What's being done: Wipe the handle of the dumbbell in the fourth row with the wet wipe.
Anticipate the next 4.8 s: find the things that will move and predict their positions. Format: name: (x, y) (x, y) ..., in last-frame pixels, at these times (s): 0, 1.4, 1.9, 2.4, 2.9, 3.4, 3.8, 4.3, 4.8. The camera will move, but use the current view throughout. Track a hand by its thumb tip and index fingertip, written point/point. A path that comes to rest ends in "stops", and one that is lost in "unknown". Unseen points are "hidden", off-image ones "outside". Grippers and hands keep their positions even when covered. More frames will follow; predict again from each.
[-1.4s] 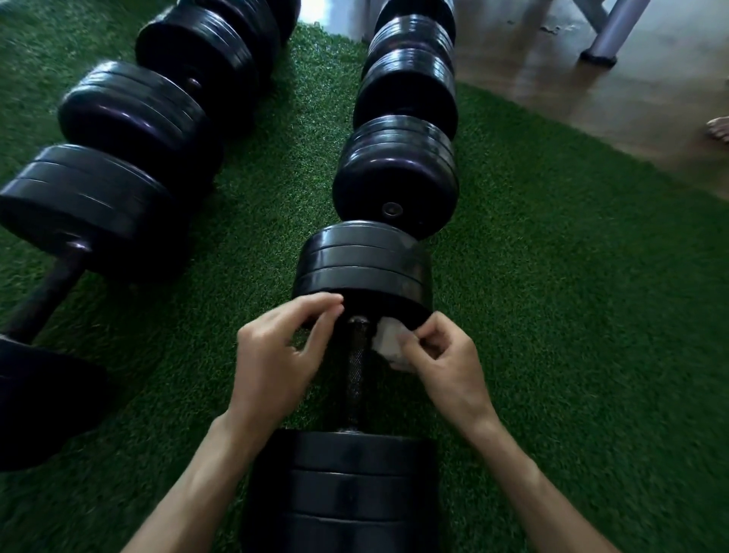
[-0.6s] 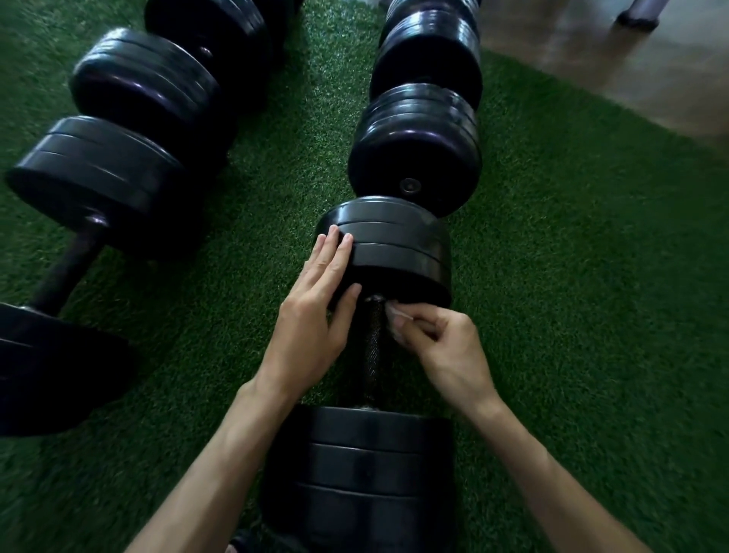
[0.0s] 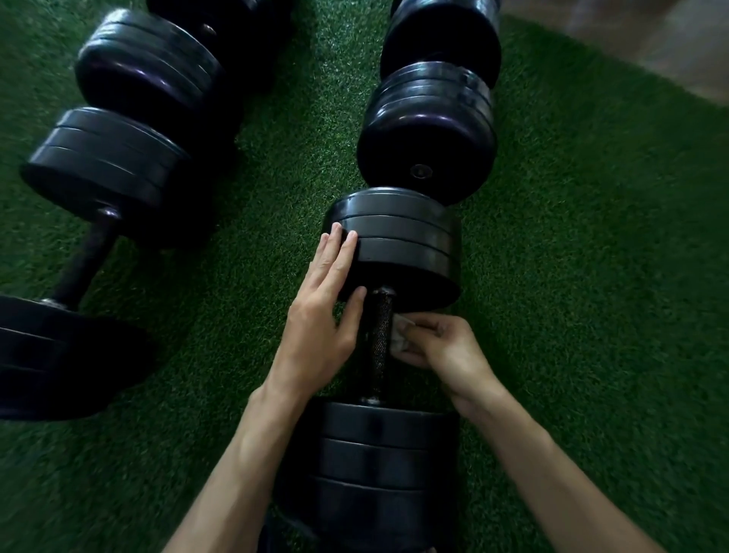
white wet wipe: (400, 334) (402, 329) (394, 338) (396, 350) (398, 360) (393, 372) (392, 381) (397, 382) (400, 369)
right hand: (401, 327)/(391, 322) (408, 325)/(390, 315) (397, 328)/(382, 331) (396, 341)/(381, 338) (401, 350)/(384, 350) (398, 364)/(387, 375) (386, 369)/(375, 377) (398, 376)/(390, 386) (402, 361)/(395, 366)

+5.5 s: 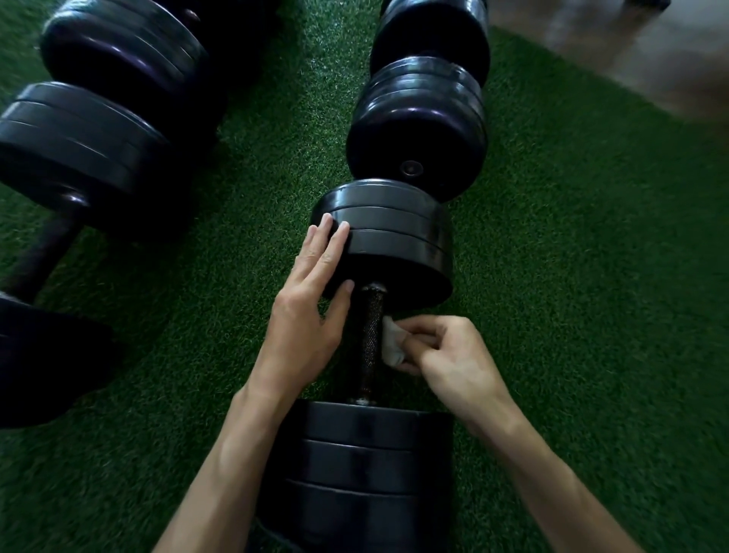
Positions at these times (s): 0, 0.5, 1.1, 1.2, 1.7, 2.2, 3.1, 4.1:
white wet wipe: (393, 343) (389, 356) (394, 382) (400, 353) (379, 312) (356, 321) (348, 326) (345, 356)
left hand: (347, 284)/(341, 225) (345, 283)/(341, 225) (347, 283)/(341, 229) (342, 277)/(339, 243) (375, 318)/(371, 307) (354, 310)/(364, 314) (345, 321)/(358, 315) (350, 339)/(357, 343)
right hand: (398, 336)/(386, 336) (398, 347)/(385, 349) (395, 369)/(386, 379) (406, 345)/(394, 348) (387, 301)/(390, 290) (399, 246)/(402, 216) (391, 248)/(391, 210) (391, 248)/(390, 211)

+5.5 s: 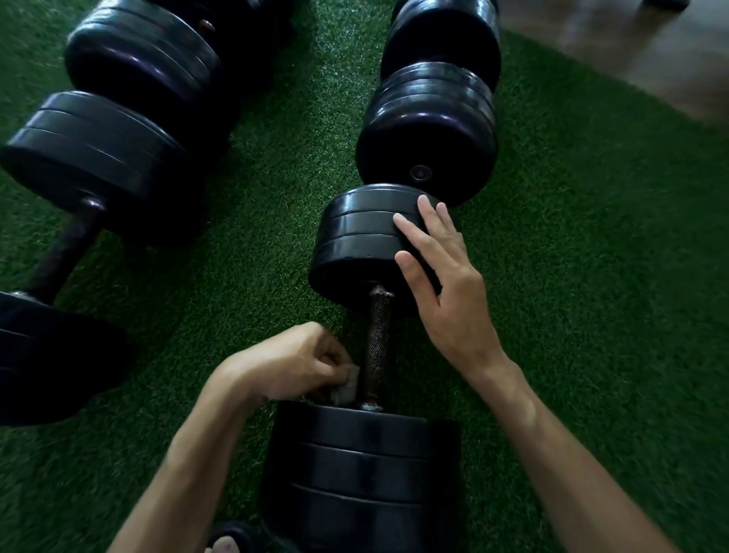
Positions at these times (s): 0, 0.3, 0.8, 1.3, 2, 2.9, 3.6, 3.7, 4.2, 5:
white wet wipe: (345, 385) (347, 363) (376, 341) (355, 378) (349, 391) (358, 399) (396, 400) (392, 404) (394, 399) (375, 342)
left hand: (350, 382)/(347, 393) (344, 355)/(359, 353) (331, 265)/(332, 248) (360, 271)/(352, 221) (364, 275)/(353, 222) (364, 273)/(353, 221) (364, 270)/(352, 220) (364, 270)/(352, 219) (366, 272)/(352, 221) (368, 341)/(376, 330)
right hand: (402, 254)/(402, 217) (401, 309)/(398, 293) (392, 349)/(391, 339) (355, 392)/(338, 385) (370, 392)/(348, 390) (376, 401)/(356, 390) (405, 401)/(391, 395) (404, 404)/(394, 402) (403, 404)/(405, 403) (380, 334)/(380, 324)

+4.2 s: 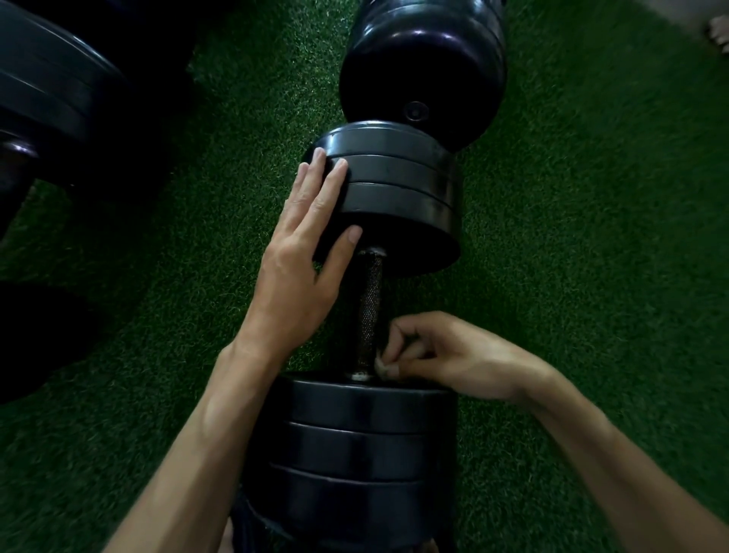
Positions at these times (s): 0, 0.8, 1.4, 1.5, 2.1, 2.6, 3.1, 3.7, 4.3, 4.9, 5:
white wet wipe: (385, 367) (364, 310) (341, 355) (340, 358) (337, 361) (355, 303) (384, 291) (371, 274) (362, 307) (358, 321) (358, 303)
left hand: (352, 229)/(335, 168) (357, 309)/(365, 296) (347, 366)/(350, 367) (342, 366)/(348, 371) (337, 364)/(343, 369) (349, 302)/(362, 303) (373, 286)/(376, 269) (361, 225)/(360, 173) stops
right hand: (395, 372)/(397, 371) (370, 300)/(370, 290) (381, 226)/(390, 176) (378, 234)/(388, 177) (383, 237)/(393, 175) (396, 258)/(394, 209) (389, 296)/(382, 268) (372, 304)/(371, 269) (377, 321)/(370, 303) (370, 330)/(365, 326) (371, 313)/(368, 309)

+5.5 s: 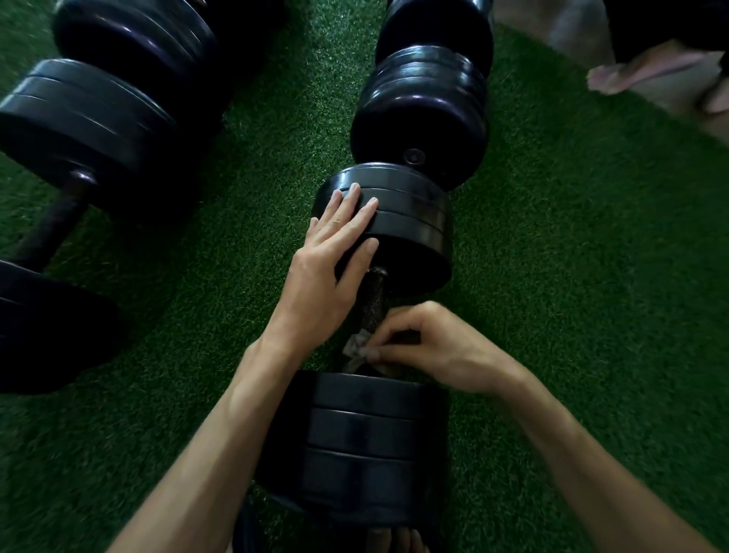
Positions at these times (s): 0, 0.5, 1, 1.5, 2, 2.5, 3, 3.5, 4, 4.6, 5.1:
white wet wipe: (357, 349) (360, 362) (380, 287) (396, 295) (379, 355) (389, 291) (388, 353) (387, 296) (346, 288) (349, 314) (346, 323)
left hand: (369, 243)/(370, 201) (369, 243)/(370, 202) (369, 243)/(369, 201) (369, 243)/(370, 202) (370, 242)/(368, 201) (370, 243)/(369, 201) (371, 250)/(371, 207) (383, 307)/(387, 276) (346, 289)/(353, 266) (349, 310)/(347, 295) (346, 322)/(348, 320)
right hand: (371, 350)/(370, 351) (373, 362)/(369, 364) (386, 295)/(384, 289) (402, 296)/(398, 291) (384, 354)/(379, 350) (393, 286)/(390, 284) (390, 345)/(384, 345) (393, 291)/(388, 282) (412, 231)/(412, 213) (405, 237)/(408, 210) (400, 242)/(408, 211)

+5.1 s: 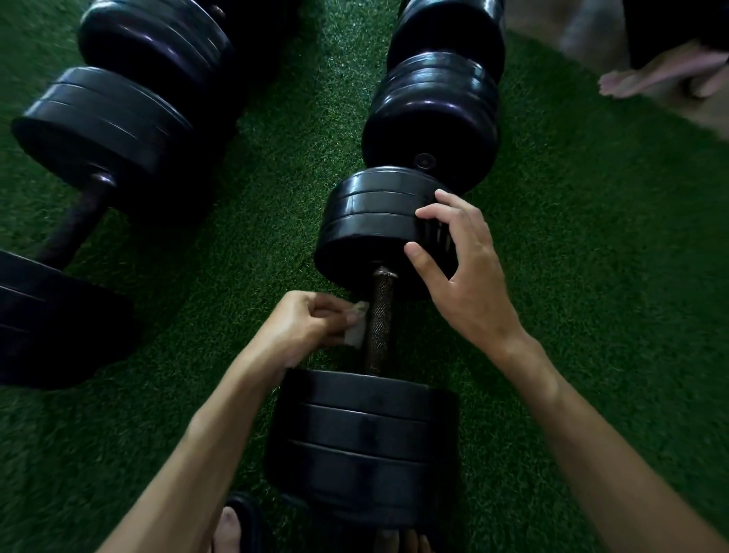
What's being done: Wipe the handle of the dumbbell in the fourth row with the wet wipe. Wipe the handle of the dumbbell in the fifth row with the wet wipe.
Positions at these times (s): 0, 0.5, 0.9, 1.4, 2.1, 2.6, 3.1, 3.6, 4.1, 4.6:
white wet wipe: (357, 325) (363, 304) (423, 216) hidden hidden hidden hidden hidden outside outside
left hand: (357, 324)/(358, 322) (360, 299)/(365, 288) (406, 201)/(413, 195) unknown
right hand: (412, 245)/(419, 214) (401, 275)/(400, 246) (446, 205)/(429, 189) unknown

